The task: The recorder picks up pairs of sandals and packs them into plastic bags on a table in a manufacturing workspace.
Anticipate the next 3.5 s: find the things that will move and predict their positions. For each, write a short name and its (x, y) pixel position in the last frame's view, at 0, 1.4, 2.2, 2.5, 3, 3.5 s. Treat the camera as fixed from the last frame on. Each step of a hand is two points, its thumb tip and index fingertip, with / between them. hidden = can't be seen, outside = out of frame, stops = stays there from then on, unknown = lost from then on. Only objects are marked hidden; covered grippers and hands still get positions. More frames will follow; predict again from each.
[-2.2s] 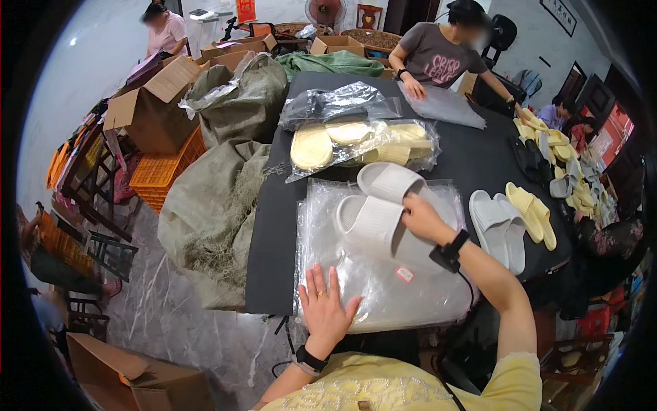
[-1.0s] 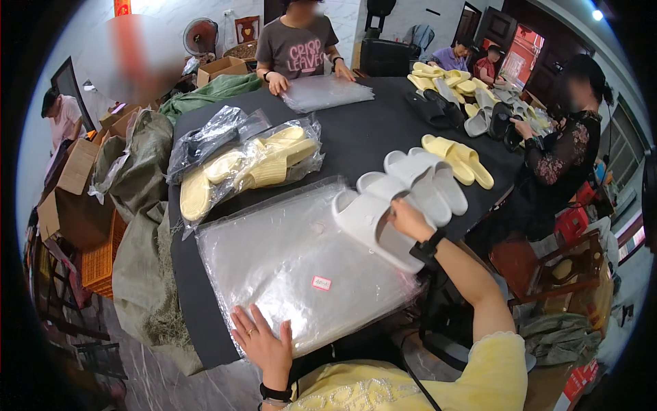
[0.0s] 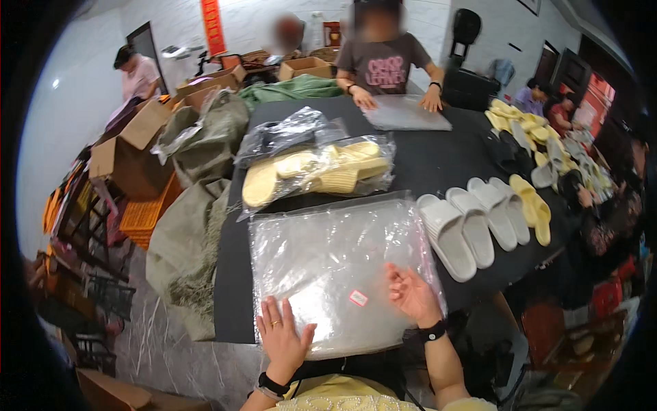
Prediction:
pair of yellow sandals: (300, 171) (271, 102) (354, 279) (353, 281) (342, 282) (338, 284)
clear plastic bag: (313, 173) (276, 96) (354, 282) (352, 287) (348, 286) (344, 285)
left hand: (310, 325)/(282, 302) (189, 112)/(197, 105) (272, 318)/(270, 296) (277, 323)/(259, 293) (298, 332)/(271, 299) (296, 342)/(267, 303)
right hand: (410, 269)/(390, 265) (395, 272)/(377, 266) (422, 261)/(388, 257) (424, 261)/(390, 252) (397, 279)/(387, 260) (426, 263)/(386, 263)

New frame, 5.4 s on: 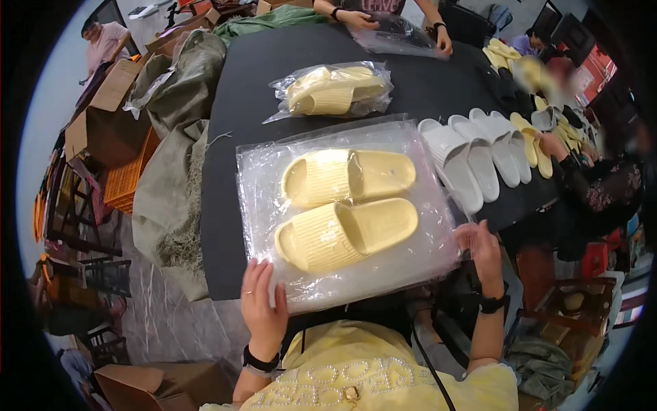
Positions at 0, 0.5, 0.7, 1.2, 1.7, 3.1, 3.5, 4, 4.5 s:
pair of yellow sandals: (347, 208) (347, 208) (347, 208) (347, 208) (347, 208) (309, 249) (336, 152) (311, 156) (405, 180)
left hand: (282, 285)/(265, 267) (310, 277)/(280, 249) (309, 274)/(278, 247) (312, 272)/(282, 244) (313, 275)/(280, 247) (343, 285)/(304, 248) (339, 275)/(291, 241) (341, 276)/(293, 240) (331, 276)/(285, 241)
right hand: (480, 224)/(456, 233) (472, 235)/(456, 232) (475, 202)/(437, 224) (460, 182)/(449, 167) (405, 226)/(389, 195) (322, 250)/(324, 240) (347, 148)/(347, 143) (307, 153)/(317, 151) (404, 177)/(413, 179)

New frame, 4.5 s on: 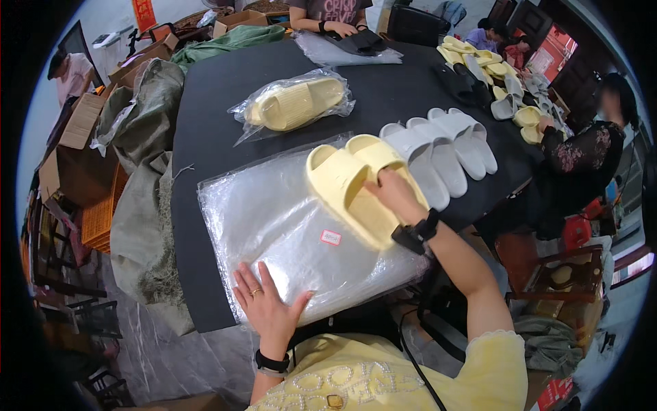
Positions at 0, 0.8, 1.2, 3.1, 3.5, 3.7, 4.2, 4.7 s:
pair of yellow sandals: (366, 189) (329, 213) stops
frayed green woven sack: (146, 241) (146, 241) (146, 241) (171, 253) (159, 243) (159, 241) (178, 249) (177, 254)
right hand: (365, 187)/(375, 187) (341, 209)/(342, 197) (406, 216)/(396, 201) (288, 312)/(276, 309) (298, 320)/(283, 315) (299, 319)/(282, 312) (297, 313)/(285, 309) (296, 309)/(284, 308)

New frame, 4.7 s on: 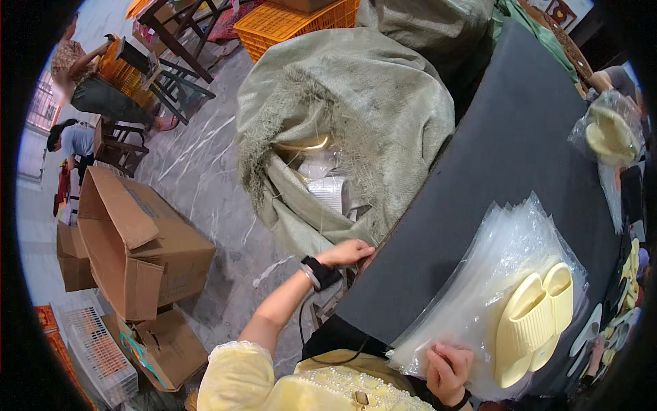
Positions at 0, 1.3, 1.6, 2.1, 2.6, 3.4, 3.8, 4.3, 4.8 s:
frayed green woven sack: (344, 142) (428, 160) (428, 160) (428, 160) (358, 131) (350, 136) (367, 136) stops
bagged light grey sandals: (331, 193) (592, 61) (627, 94) (583, 190) stops
bagged yellow sandals: hidden hidden hidden hidden hidden (324, 157) (316, 175) (309, 192) (312, 193)
left hand: (369, 249)/(365, 251) (578, 26)/(588, 38) unknown
right hand: (433, 359)/(429, 354) (423, 352)/(425, 343) (418, 357)/(422, 346) (417, 353)/(420, 345) (425, 359)/(423, 351) (432, 359)/(426, 354) stops

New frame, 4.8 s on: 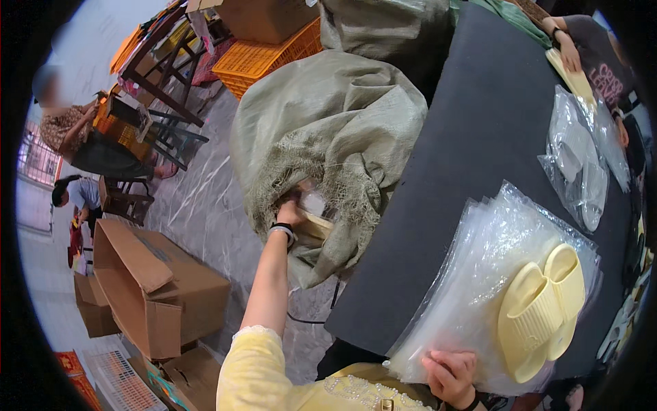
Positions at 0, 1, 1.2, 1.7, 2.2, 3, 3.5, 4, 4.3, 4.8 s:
frayed green woven sack: (328, 159) (328, 159) (328, 159) (328, 159) (328, 159) (322, 157) (321, 151) (345, 117) stops
bagged yellow sandals: (311, 219) outside (585, 25) (582, 189) stops
left hand: (309, 214)/(301, 193) (221, 0)/outside unknown
right hand: (434, 366)/(430, 359) (430, 358)/(425, 351) (422, 358)/(420, 350) (416, 363)/(417, 352) (429, 361)/(424, 355) (436, 366)/(430, 358) (432, 372)/(429, 363) (431, 365)/(428, 352) (415, 378)/(415, 363) (408, 381)/(409, 363)

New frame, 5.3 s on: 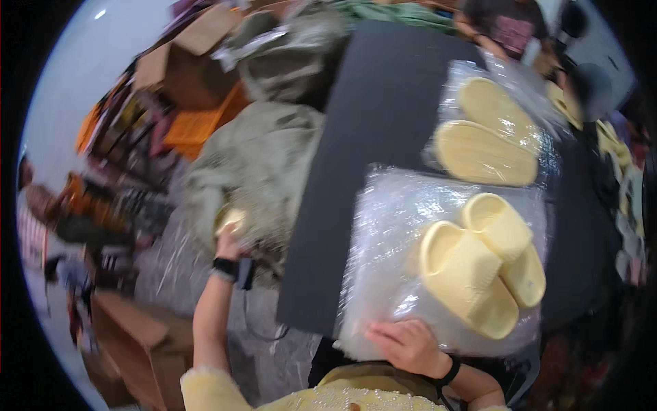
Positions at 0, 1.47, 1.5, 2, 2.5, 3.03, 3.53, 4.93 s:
bunch of bagged yellow sandals: (232, 221) (459, 49) (453, 61) (411, 103) (417, 112) (412, 119) stops
left hand: (245, 239)/(241, 223) (391, 16)/(399, 15) (385, 30)/(394, 30) (362, 63)/(374, 66) (344, 69)/(351, 80) (264, 137)/(270, 144) unknown
right hand: (384, 345)/(371, 338) (371, 323)/(366, 315) (374, 316)/(370, 307) (377, 308)/(375, 296) (381, 306)/(380, 291) (393, 301)/(394, 283) (403, 307)/(403, 285) (388, 348)/(378, 339)

